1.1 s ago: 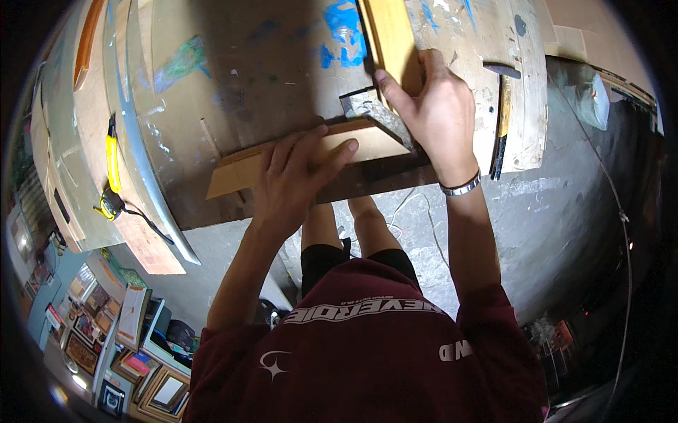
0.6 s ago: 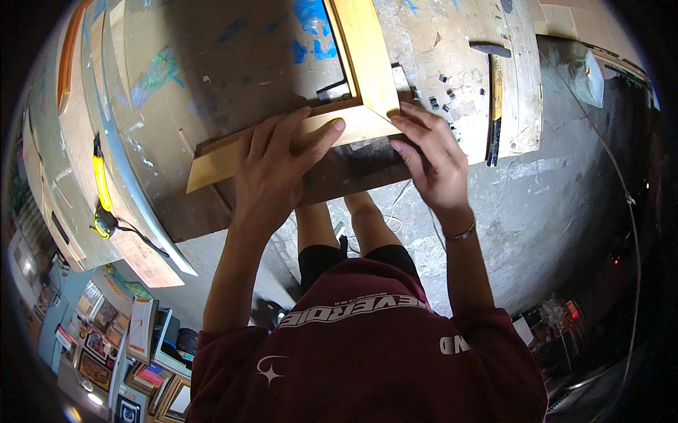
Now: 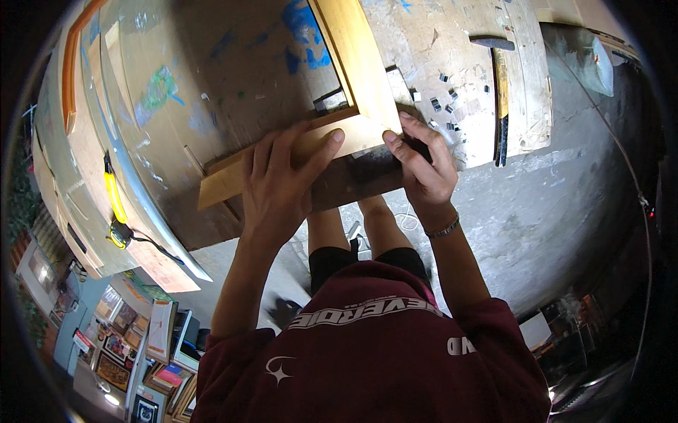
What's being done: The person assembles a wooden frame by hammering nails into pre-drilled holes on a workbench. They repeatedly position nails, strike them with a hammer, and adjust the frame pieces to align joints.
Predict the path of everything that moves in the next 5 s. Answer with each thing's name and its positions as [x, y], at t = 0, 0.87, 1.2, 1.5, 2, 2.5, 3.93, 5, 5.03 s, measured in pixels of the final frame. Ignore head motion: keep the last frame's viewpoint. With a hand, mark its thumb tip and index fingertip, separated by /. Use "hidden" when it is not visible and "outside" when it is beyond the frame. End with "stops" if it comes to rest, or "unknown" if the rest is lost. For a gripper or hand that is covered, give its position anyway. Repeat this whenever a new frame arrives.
short mitered wooden frame piece: [300, 159] [296, 157] [295, 157] [296, 154] [344, 136] [355, 135] [356, 132] [360, 137] [362, 137]
long mitered wooden frame piece: [353, 48] [349, 53] [349, 53] [348, 53] [346, 29] [344, 26] [351, 30] [354, 31] [357, 31]
left hand: [306, 172]/[341, 138] [302, 177]/[339, 143] [305, 176]/[340, 141] [328, 176]/[348, 129] [353, 143]/[393, 97] [357, 147]/[392, 101] [365, 140]/[399, 98] stops
right hand: [390, 144]/[387, 136] [385, 150]/[384, 139] [385, 151]/[384, 138] [387, 149]/[385, 139] [385, 152]/[380, 139] [463, 137]/[463, 129] [401, 153]/[394, 131] [401, 146]/[401, 131] [403, 145]/[404, 131]

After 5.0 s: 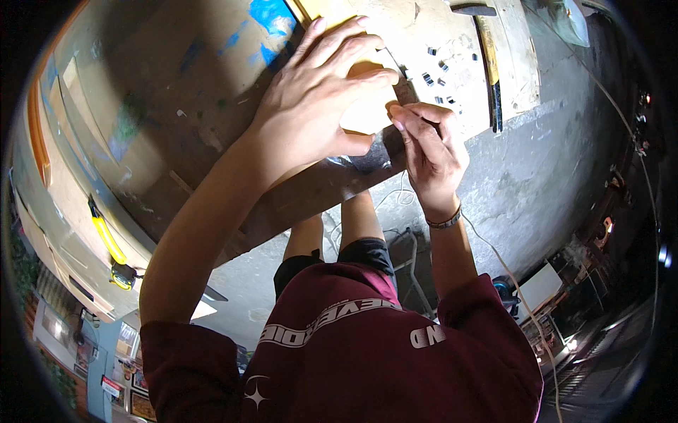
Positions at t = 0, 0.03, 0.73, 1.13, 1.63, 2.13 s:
right hand: [398, 123]/[398, 109] [399, 122]/[401, 108] [390, 120]/[405, 101] [390, 123]/[402, 100] [391, 122]/[403, 99] [390, 122]/[411, 96]

